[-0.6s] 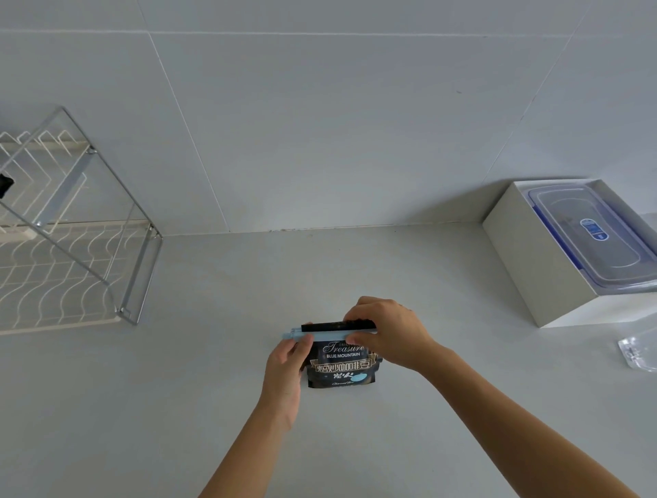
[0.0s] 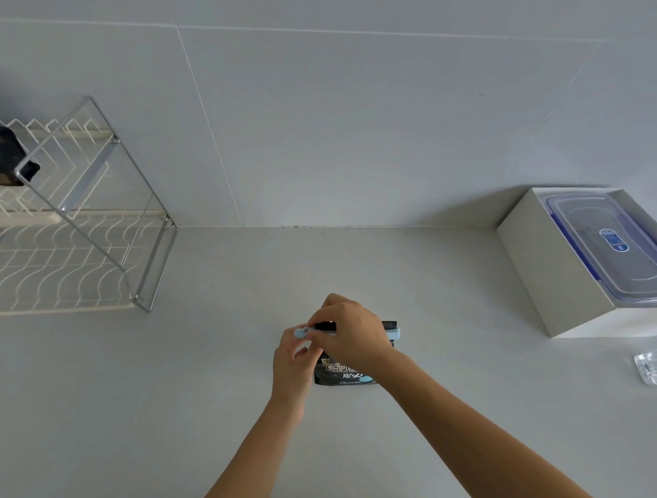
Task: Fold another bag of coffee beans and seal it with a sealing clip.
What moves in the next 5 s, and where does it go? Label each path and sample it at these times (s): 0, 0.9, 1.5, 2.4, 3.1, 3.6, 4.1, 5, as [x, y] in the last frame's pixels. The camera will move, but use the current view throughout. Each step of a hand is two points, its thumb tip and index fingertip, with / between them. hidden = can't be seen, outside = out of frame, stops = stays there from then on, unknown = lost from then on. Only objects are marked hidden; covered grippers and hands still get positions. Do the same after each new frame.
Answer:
black coffee bean bag: [347, 367] [349, 361] [338, 367] [353, 372] [372, 383] [381, 378] [372, 385] [352, 375]
light blue sealing clip: [347, 333] [347, 332] [328, 349] [337, 350] hidden hidden hidden [348, 355]
left hand: [323, 334]/[322, 325] [307, 328]/[307, 331] [312, 335]/[317, 344] [316, 337]/[321, 339] [401, 357]/[382, 349] [390, 355]/[375, 363] [395, 361]/[381, 360] [345, 355]/[346, 351]
right hand: [306, 327]/[307, 328] [317, 324]/[321, 325] [316, 315]/[316, 319] [329, 340]/[332, 339] [397, 357]/[392, 350] [401, 359]/[393, 357] [395, 345]/[391, 351] [352, 342]/[349, 341]

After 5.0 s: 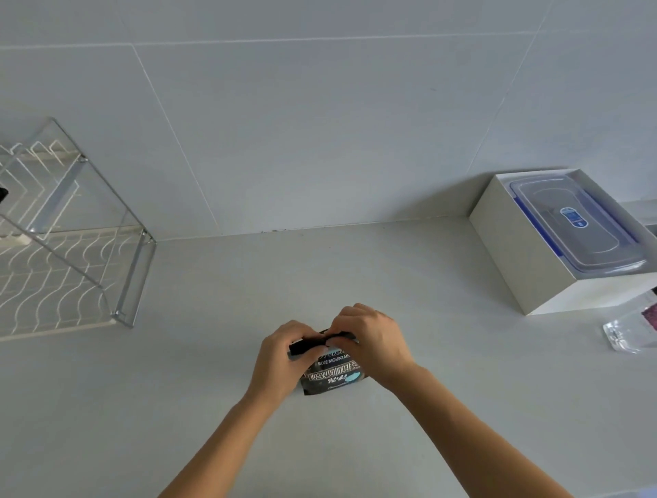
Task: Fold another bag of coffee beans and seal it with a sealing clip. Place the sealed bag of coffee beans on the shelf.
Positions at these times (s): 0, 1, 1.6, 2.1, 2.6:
black coffee bean bag: [332, 367] [330, 356] [298, 353] [60, 255] outside
light blue sealing clip: [326, 348] [327, 334] [298, 321] [44, 213] outside
left hand: [324, 349]/[324, 344] [310, 339]/[308, 337] [279, 357]/[281, 341] [2, 302]/outside outside
right hand: [329, 335]/[327, 334] [344, 323]/[347, 328] [314, 343]/[313, 348] [88, 255]/[111, 245] outside

